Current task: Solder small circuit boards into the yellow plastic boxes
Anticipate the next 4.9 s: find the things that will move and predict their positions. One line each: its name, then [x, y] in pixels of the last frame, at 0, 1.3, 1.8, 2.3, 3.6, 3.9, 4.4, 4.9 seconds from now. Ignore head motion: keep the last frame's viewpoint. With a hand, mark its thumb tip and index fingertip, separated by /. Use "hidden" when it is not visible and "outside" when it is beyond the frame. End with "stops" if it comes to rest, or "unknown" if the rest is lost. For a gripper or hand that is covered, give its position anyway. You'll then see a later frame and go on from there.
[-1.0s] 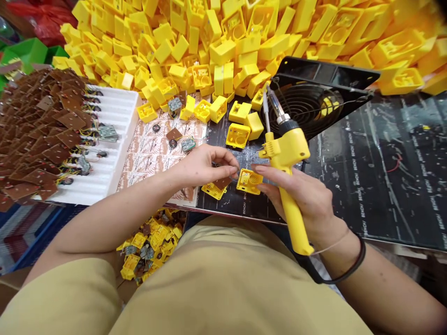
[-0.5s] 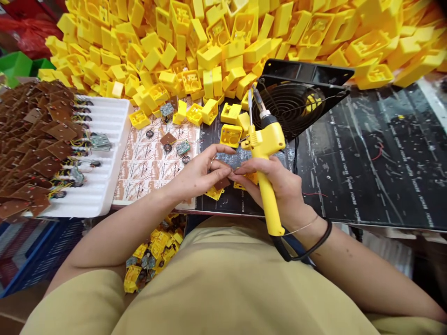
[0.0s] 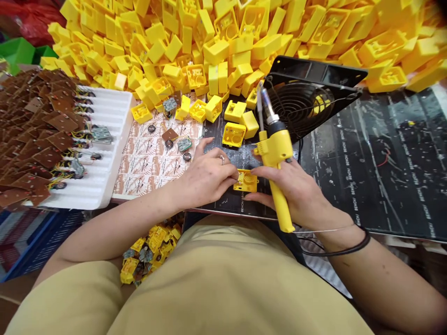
yellow soldering gun: [275, 152] hidden hidden hidden [298, 141] [227, 122] [239, 160] [255, 162]
open yellow plastic box: [245, 181] [243, 181] [243, 181] [245, 181] [244, 191] [169, 153] [109, 185] hidden
yellow box with circuit board: hidden hidden hidden hidden hidden [160, 187] [86, 221] hidden
open yellow plastic box: [233, 135] [233, 135] [233, 135] [233, 135] [233, 135] [226, 138] [237, 182] [243, 181]
left hand: [233, 177]/[231, 182] [231, 178]/[228, 182] [228, 179]/[228, 184] [230, 180]/[228, 185] [230, 195]/[242, 189] [160, 173]/[170, 159] [84, 204]/[132, 192] [159, 173]/[171, 170]

